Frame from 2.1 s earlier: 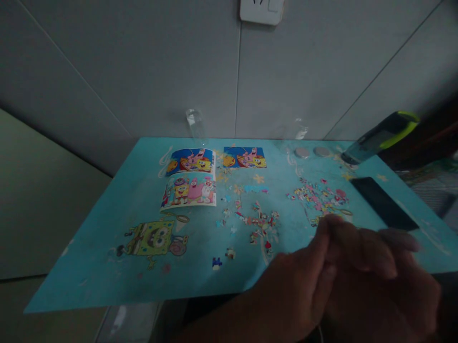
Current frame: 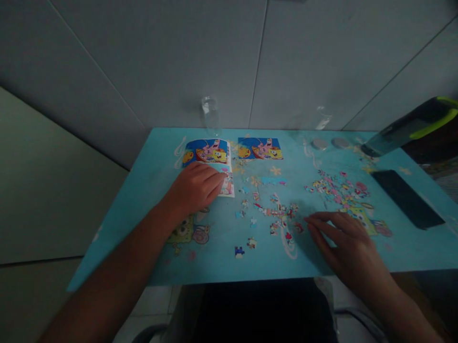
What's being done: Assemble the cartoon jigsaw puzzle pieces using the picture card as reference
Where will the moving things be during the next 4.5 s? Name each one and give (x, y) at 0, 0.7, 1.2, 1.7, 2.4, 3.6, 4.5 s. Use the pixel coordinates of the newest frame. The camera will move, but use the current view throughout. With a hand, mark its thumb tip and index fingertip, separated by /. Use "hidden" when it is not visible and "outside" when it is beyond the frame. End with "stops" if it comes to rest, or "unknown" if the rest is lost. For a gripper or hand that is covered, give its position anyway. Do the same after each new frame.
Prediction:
red patterned puzzle piece: (298, 228) (311, 238) (312, 240) hidden hidden hidden hidden
left hand: (221, 184)/(225, 179) (222, 191)/(225, 187) (222, 195)/(225, 191) (227, 195)/(229, 194) (245, 214)/(242, 216) (234, 201)/(234, 199) (231, 199)/(235, 195)
right hand: (312, 233)/(304, 224) (327, 261)/(313, 244) (331, 260)/(318, 243) (266, 235)/(258, 228) (266, 227)/(260, 227) (266, 217)/(258, 213) (279, 192)/(275, 190)

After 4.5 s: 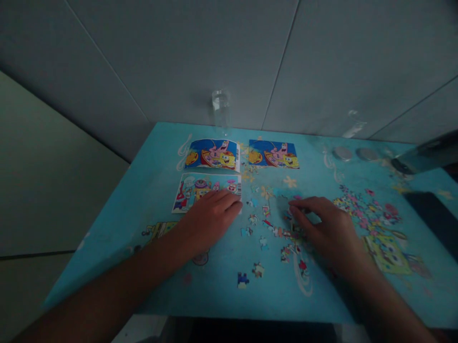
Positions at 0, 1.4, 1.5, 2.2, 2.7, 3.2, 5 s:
left hand: (236, 212)/(242, 207) (235, 212)/(243, 206) (235, 212)/(243, 206) (234, 212)/(243, 206) (234, 212)/(243, 206) (233, 212)/(242, 207) outside/(351, 231)
right hand: (294, 211)/(289, 206) (320, 197)/(311, 188) (333, 192)/(322, 182) (317, 206)/(311, 206) (316, 198)/(313, 204) (364, 177)/(351, 195) unknown

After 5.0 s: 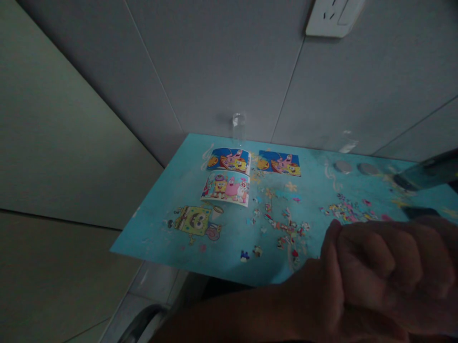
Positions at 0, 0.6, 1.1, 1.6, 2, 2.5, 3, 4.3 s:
light blue puzzle piece: (263, 230) (263, 230) (262, 231) (261, 232) (261, 233) (264, 234) (275, 187) (263, 187)
light blue puzzle piece: (258, 201) (258, 201) (258, 201) (258, 201) (258, 201) (258, 201) (261, 200) (260, 191)
left hand: outside/(327, 219) outside/(429, 286) (259, 224)/(271, 208) (249, 195)/(253, 194) (249, 202)/(256, 198) (249, 202)/(256, 199) (251, 204)/(259, 199) (254, 201)/(263, 195)

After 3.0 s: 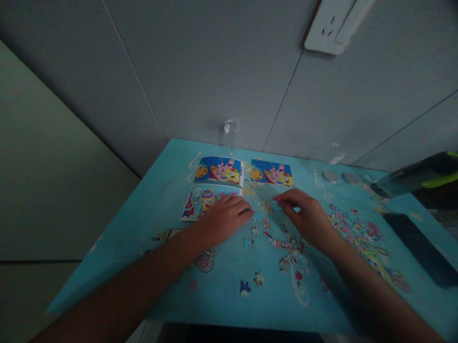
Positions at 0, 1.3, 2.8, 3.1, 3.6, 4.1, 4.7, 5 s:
light blue puzzle piece: (274, 202) (259, 200) hidden hidden (265, 205) stops
light blue puzzle piece: (257, 215) (256, 205) hidden hidden (260, 206) stops
right hand: (282, 203)/(275, 202) (264, 201)/(260, 199) (261, 220)/(255, 216) (262, 218)/(260, 217) (271, 206)/(266, 206) (272, 204)/(267, 204) (278, 206)/(272, 204) (274, 209)/(265, 205)

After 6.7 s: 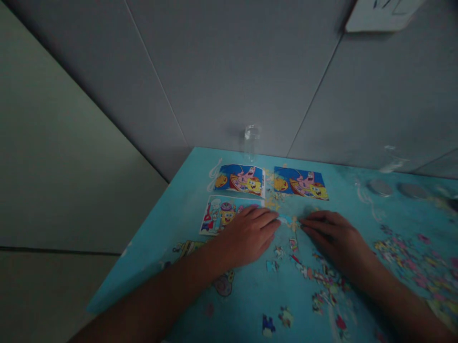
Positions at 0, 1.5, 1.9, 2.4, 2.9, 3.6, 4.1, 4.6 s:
left hand: (275, 237)/(283, 225) (267, 233)/(278, 224) (264, 233)/(279, 224) (239, 205)/(225, 221) (243, 207)/(226, 220) (242, 210)/(225, 221) (250, 213)/(234, 223) outside
right hand: (307, 229)/(299, 222) (350, 213)/(337, 204) (348, 214)/(334, 205) (364, 228)/(349, 228) (357, 229)/(344, 231) (360, 237)/(342, 236) unknown

